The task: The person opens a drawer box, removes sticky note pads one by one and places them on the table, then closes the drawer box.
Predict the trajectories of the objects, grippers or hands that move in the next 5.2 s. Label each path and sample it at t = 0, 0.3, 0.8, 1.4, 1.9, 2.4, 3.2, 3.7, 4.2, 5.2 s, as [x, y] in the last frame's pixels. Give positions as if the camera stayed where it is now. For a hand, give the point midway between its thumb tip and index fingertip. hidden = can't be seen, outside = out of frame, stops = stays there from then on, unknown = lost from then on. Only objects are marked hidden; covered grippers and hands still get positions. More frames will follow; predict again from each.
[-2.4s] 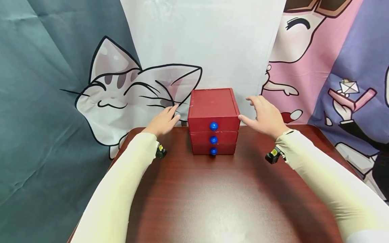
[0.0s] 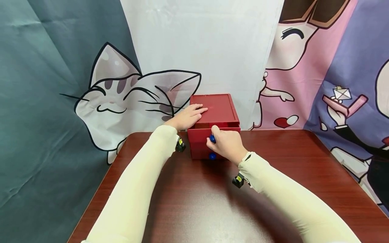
top red drawer with blue knob: [214, 136] [214, 137] [214, 140] [215, 142] [215, 145] [216, 147] [216, 151] stops
pink sticky note pad: hidden [220, 131] [220, 131] [220, 131] [220, 131] [220, 131] [220, 131] [220, 131] [220, 131] [218, 141]
right hand: [212, 138] [212, 139] [212, 141] [213, 145] [214, 148] [214, 151] [215, 154] [215, 157] [215, 159] [218, 141]

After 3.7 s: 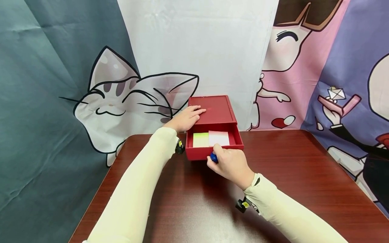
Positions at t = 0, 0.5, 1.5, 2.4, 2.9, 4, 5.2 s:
pink sticky note pad: [219, 138] [219, 138] [216, 140] [215, 134] [227, 121] [249, 133] [247, 151]
right hand: [213, 157] [214, 159] [216, 142] [215, 135] [230, 124] [252, 134] [244, 152]

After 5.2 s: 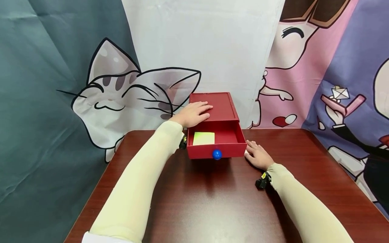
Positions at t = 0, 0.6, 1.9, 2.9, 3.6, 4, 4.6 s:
yellow sticky note pad: [204, 138] [204, 138] [204, 139] [203, 137] [208, 131] [213, 124] [220, 122]
right hand: [245, 150] [246, 148] [207, 140] [207, 141] [209, 134] [214, 128] [222, 125]

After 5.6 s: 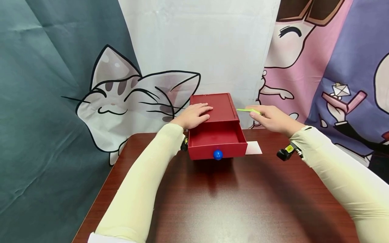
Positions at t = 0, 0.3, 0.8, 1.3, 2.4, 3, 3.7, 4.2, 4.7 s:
yellow sticky note pad: [249, 111] [260, 114] [267, 129] [271, 141] [272, 144] [272, 145] [276, 146] stops
right hand: [248, 112] [258, 115] [265, 130] [266, 143] [268, 148] [269, 147] [278, 136] [277, 137] [253, 138]

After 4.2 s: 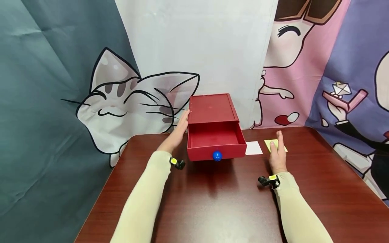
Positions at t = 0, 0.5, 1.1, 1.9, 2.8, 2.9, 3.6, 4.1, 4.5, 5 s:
top red drawer with blue knob: [217, 153] [217, 153] [217, 153] [216, 149] [214, 140] [214, 140] [214, 131] stops
left hand: [189, 114] [185, 136] [191, 140] [191, 139] [194, 139] [198, 141] [206, 146] [206, 145] [205, 145] [200, 141]
right hand: [277, 136] [253, 139] [236, 138] [237, 136] [234, 137] [233, 137] [230, 141] stops

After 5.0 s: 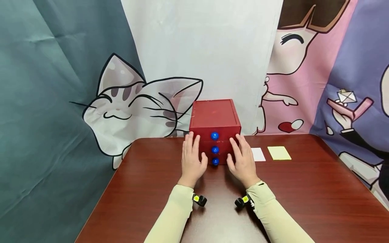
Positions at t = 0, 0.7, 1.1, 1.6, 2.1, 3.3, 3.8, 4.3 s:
middle red drawer with blue knob: [215, 148] [215, 148] [214, 150] [215, 155] [216, 160] [217, 167] stops
left hand: [202, 145] [218, 119] [219, 123] unknown
right hand: [230, 148] [212, 152] [212, 151] [213, 157] [213, 164] [214, 172] [214, 174] [219, 156]

